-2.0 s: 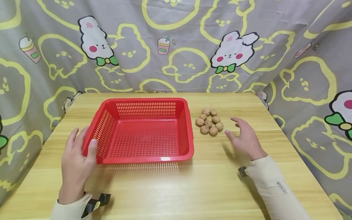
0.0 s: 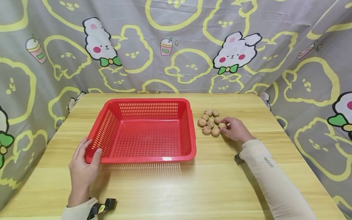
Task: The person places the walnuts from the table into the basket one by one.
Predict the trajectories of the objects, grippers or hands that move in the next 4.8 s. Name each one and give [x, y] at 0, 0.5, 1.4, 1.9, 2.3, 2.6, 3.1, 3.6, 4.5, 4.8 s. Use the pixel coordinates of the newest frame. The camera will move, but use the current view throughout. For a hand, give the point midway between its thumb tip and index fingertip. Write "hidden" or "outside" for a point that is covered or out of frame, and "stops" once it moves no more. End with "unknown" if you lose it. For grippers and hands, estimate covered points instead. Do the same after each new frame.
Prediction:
walnut: [222, 126] [224, 122] [217, 110] [210, 106] [204, 102] [200, 101] [192, 99] [180, 98] [159, 105] [156, 111]
right hand: [222, 126] [223, 121] [217, 110] [209, 106] [203, 103] [198, 102] [190, 99] [177, 99] [156, 106] [152, 111]

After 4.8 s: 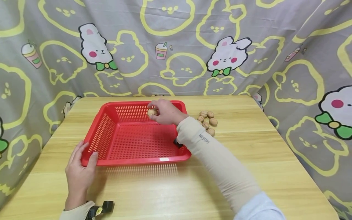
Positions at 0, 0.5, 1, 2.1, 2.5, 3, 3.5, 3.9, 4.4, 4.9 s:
walnut: [152, 113] [153, 126] [156, 135] [162, 141] stops
right hand: [148, 113] [151, 127] [155, 138] [160, 143] [161, 140] [156, 128] [164, 116] [176, 108] [197, 105] [208, 108]

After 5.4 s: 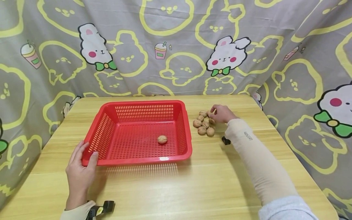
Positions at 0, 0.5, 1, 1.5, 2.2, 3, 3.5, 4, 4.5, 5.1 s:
walnut: [212, 120] [213, 121] [213, 122] [214, 120] [213, 112] [207, 102] [200, 99] [194, 98] [187, 98] [179, 100]
right hand: [211, 115] [212, 119] [212, 120] [214, 118] [213, 111] [207, 101] [200, 99] [193, 97] [186, 98] [177, 100]

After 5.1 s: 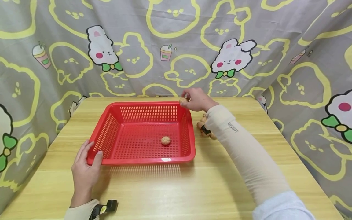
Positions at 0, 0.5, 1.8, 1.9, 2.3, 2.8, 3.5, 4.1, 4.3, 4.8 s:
walnut: [183, 101] [176, 103] [161, 121] [162, 123] [162, 130] [163, 134] [165, 135] stops
right hand: [181, 101] [173, 102] [159, 121] [159, 123] [160, 131] [162, 135] [162, 135] [158, 125] [158, 121] [164, 112]

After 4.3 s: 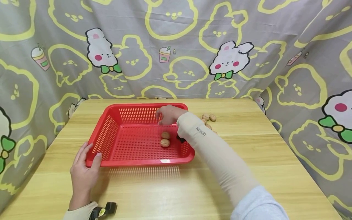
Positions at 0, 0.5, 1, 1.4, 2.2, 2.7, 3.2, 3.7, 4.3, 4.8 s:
walnut: [213, 117] [213, 117] [213, 117] [213, 117] [213, 117] [213, 117] [214, 118] [213, 115] [205, 117] [196, 120]
right hand: [157, 122] [163, 113] [178, 106] [194, 103] [211, 112] [211, 116] [213, 117] [214, 114] [205, 116] [194, 120]

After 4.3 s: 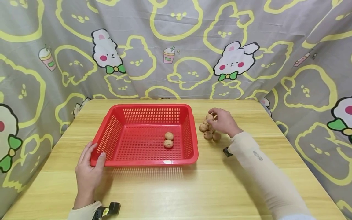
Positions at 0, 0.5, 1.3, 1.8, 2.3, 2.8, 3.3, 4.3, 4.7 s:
walnut: [210, 118] [200, 121] [181, 122] [171, 132] [165, 143] [166, 148] [169, 154] stops
right hand: [209, 117] [198, 121] [177, 124] [168, 139] [165, 147] [165, 151] [168, 157] [157, 139] [173, 124]

